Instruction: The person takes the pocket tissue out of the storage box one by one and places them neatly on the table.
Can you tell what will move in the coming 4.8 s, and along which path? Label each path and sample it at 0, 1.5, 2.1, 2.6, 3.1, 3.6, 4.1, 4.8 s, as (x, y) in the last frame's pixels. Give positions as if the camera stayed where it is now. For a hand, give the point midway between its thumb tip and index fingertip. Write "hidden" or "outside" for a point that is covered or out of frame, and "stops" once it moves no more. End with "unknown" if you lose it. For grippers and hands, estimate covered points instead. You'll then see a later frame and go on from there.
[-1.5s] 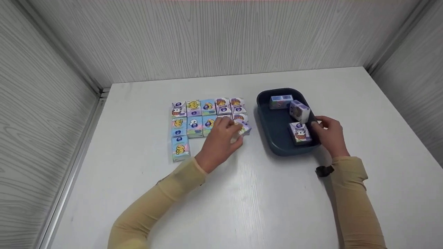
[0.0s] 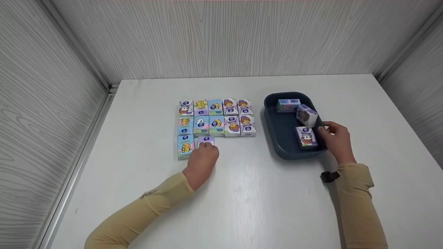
purple tissue pack with white cat: (306, 137) (310, 138) (302, 135) (295, 132) (239, 147) (229, 155) (223, 147) (220, 144)
left hand: (209, 153) (307, 138) (304, 131) (295, 123) (241, 145) (229, 153) (225, 146) (265, 141)

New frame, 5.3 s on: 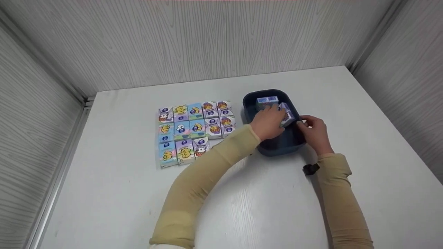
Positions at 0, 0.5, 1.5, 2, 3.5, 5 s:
purple tissue pack with orange cartoon: (286, 115) (272, 127) (243, 153) (230, 156) hidden hidden
light blue tissue pack: (267, 102) (267, 102) (267, 102) (267, 102) (268, 103) (258, 98)
left hand: (281, 116) (285, 111) (243, 148) (229, 155) (260, 100) (252, 95)

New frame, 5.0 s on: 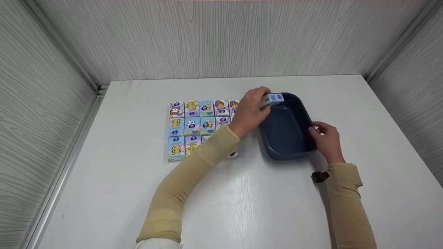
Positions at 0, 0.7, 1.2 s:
light blue tissue pack: (272, 100) (247, 152) (243, 146)
left hand: (267, 96) (251, 151) (246, 151)

